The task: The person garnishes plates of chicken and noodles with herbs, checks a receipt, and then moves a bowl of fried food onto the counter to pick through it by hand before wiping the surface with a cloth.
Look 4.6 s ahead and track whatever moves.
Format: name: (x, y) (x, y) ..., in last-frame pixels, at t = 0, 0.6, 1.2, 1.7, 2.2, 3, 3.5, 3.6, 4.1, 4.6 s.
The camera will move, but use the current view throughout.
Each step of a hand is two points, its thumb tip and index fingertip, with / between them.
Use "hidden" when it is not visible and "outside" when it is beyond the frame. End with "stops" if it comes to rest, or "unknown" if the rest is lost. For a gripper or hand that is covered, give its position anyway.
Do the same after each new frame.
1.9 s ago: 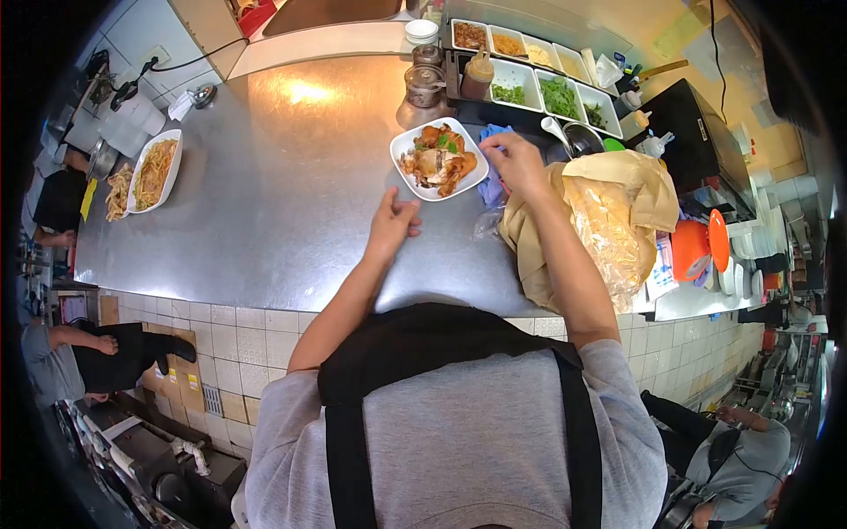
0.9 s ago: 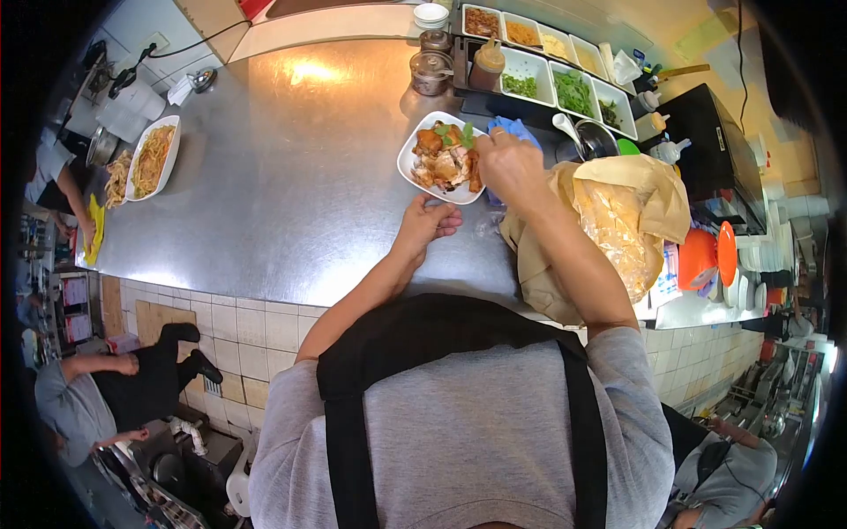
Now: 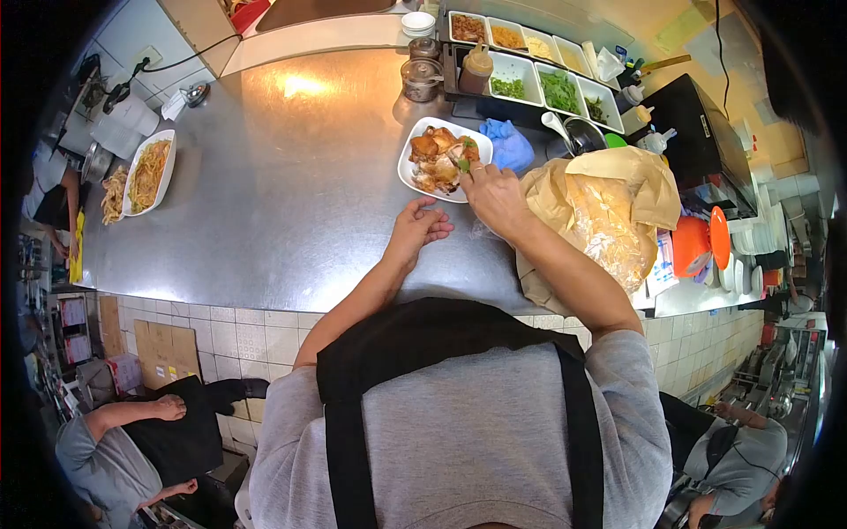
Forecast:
small white plate of chicken: (445, 160) (445, 159) (420, 169) (395, 158) stops
left hand: (439, 209)/(436, 203) (423, 192)/(413, 185) (379, 173)/(381, 159) (323, 195)/(330, 188) (320, 184)/(330, 192) (324, 187)/(334, 200) (326, 186)/(331, 202) (328, 188)/(331, 197) (334, 188)/(334, 189) (331, 187)/(333, 188)
right hand: (474, 188)/(475, 182) (485, 183)/(485, 181) (481, 125)/(469, 111) outside/(497, 1) unknown

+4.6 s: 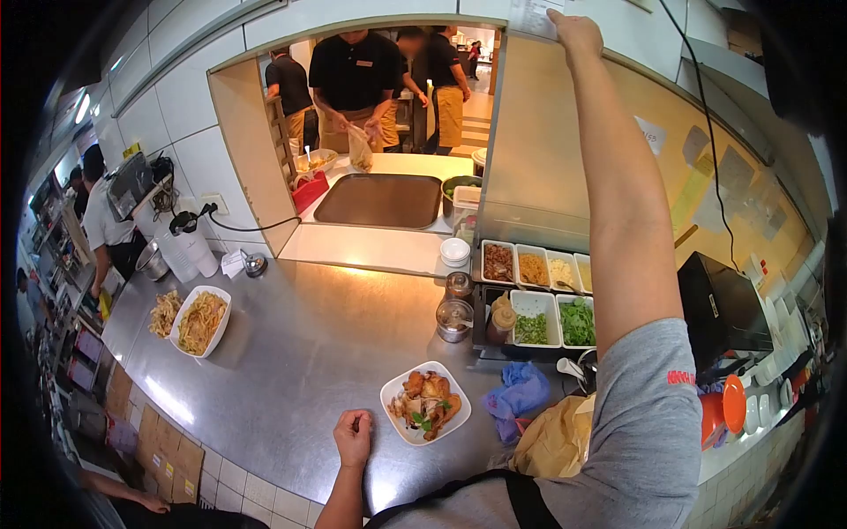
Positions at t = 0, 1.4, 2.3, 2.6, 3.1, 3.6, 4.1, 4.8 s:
white paper receipt: (533, 17) (443, 470) (462, 466) (482, 450) (530, 460) (536, 466) (590, 215) (580, 97)
left hand: (365, 417)/(368, 418) (435, 463)/(432, 452) (455, 457)/(455, 445) (473, 442)/(472, 429) (527, 448)/(530, 435) (533, 453)/(537, 437) (398, 384)/(379, 358) unknown
right hand: (546, 15)/(565, 25) (678, 365)/(675, 369) (680, 391)/(679, 391) (676, 404)/(674, 405) (680, 395)/(676, 388) (563, 431)/(558, 397) (588, 191)/(583, 182) (592, 84)/(605, 82)

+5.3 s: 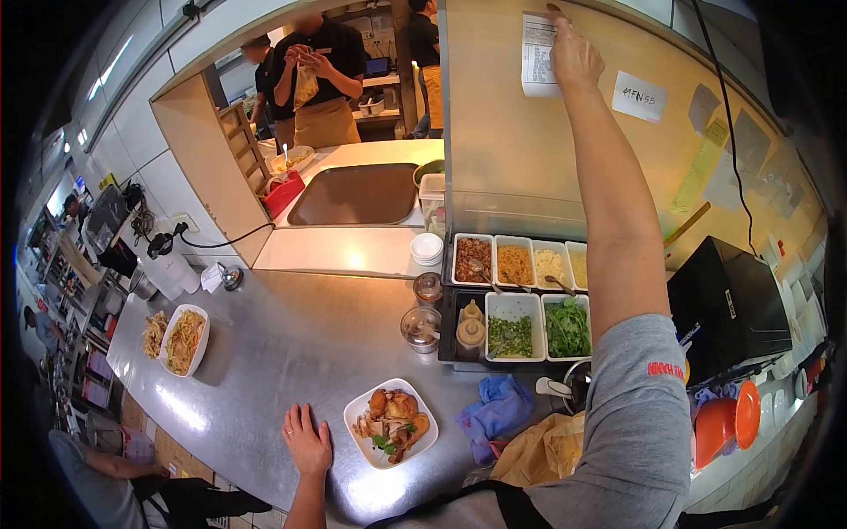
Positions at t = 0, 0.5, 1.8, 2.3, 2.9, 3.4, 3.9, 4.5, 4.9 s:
right hand: (564, 35)/(556, 16) (559, 98)/(549, 75) (533, 120)/(526, 83) outside outside outside outside outside outside

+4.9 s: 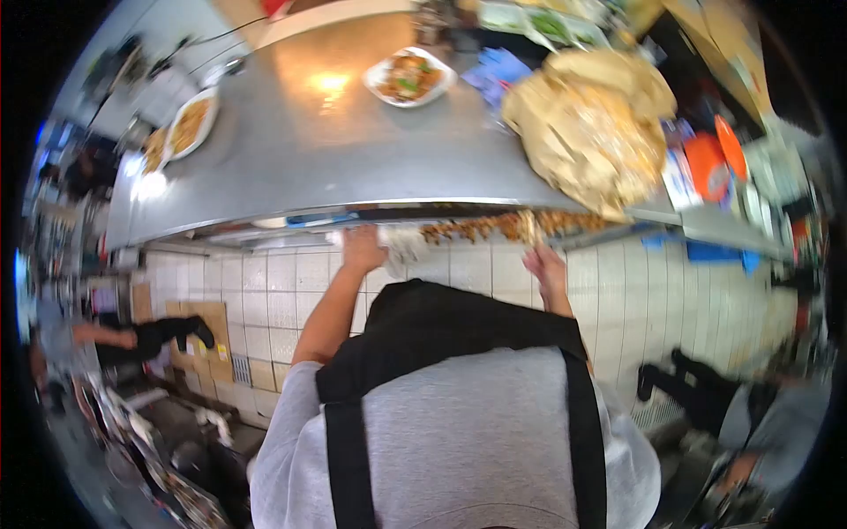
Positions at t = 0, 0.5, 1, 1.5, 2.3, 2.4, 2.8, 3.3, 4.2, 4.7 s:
small white plate of chicken: (409, 77) (409, 77) (409, 77) (399, 78) (345, 54) stops
large white plate of noodles: (192, 124) (192, 124) (192, 124) (189, 124) (269, 151) (300, 147) (408, 104) (450, 72) stops
wooden clothespin: (532, 230) (462, 126) (441, 68) (436, 61) (376, 35) stops
left hand: (386, 250)/(372, 228) (374, 237)/(373, 220) (234, 174)/(235, 169) (191, 140)/(193, 148) (253, 204)/(257, 198) (276, 205)/(280, 197) (357, 142)/(363, 135) (390, 96)/(390, 93) (308, 122)/(309, 119) (309, 122)/(311, 118)
right hand: (541, 247)/(534, 246) (477, 129)/(478, 130) (445, 50)/(451, 50) (438, 75)/(428, 87) (502, 19)/(500, 21) (499, 23)/(501, 24) (511, 29)/(510, 29) (505, 21)/(502, 24) (513, 12)/(504, 13) outside

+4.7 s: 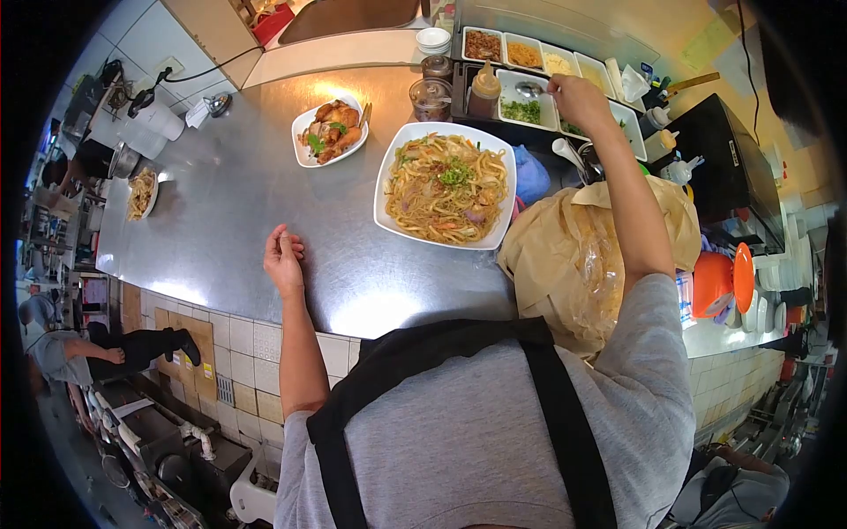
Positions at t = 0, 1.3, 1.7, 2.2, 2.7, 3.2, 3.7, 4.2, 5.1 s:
large white plate of noodles: (445, 185) (326, 264) (246, 245) (235, 231) stops
small metal spoon: (535, 90) hidden hidden (534, 113) (534, 113) (534, 113) (534, 113) hidden hidden
left hand: (284, 234)/(287, 226) (267, 287)/(277, 282) (216, 295)/(222, 288) (205, 287)/(216, 280) (204, 289)/(216, 282) (205, 289)/(214, 283) (204, 288)/(215, 279) (203, 281)/(212, 275) (203, 283)/(220, 276)
right hand: (556, 89)/(554, 87) (534, 203)/(523, 180) (552, 64)/(553, 46) outside outside outside outside (428, 4)/outside (385, 210)/(382, 183)

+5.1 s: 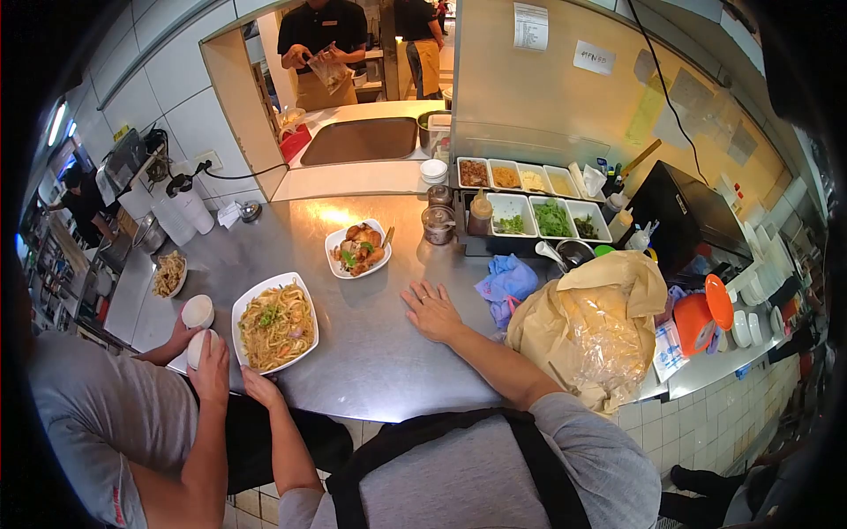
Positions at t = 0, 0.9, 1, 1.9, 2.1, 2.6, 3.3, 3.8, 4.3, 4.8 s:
large white plate of noodles: (275, 324) (289, 292) (290, 291) (302, 289) (301, 291) (302, 290) (301, 288) (300, 277) stops
small white bowl of rice: (203, 349) (203, 349) (203, 349) (203, 349) (203, 349) (203, 349) (203, 349) (203, 349) (174, 328) (236, 251)
left hand: (241, 365)/(255, 363) (246, 326)/(261, 329) (247, 326)/(259, 326) (259, 322)/(267, 325) (260, 323)/(269, 326) (259, 323)/(267, 325) (264, 329)/(271, 326) (250, 346)/(246, 340) (219, 331)/(217, 324) (240, 266)/(238, 258)
right hand: (410, 314)/(406, 292) (423, 297)/(428, 279) (423, 296)/(426, 277) (431, 290)/(430, 274) (431, 290)/(431, 273) stops

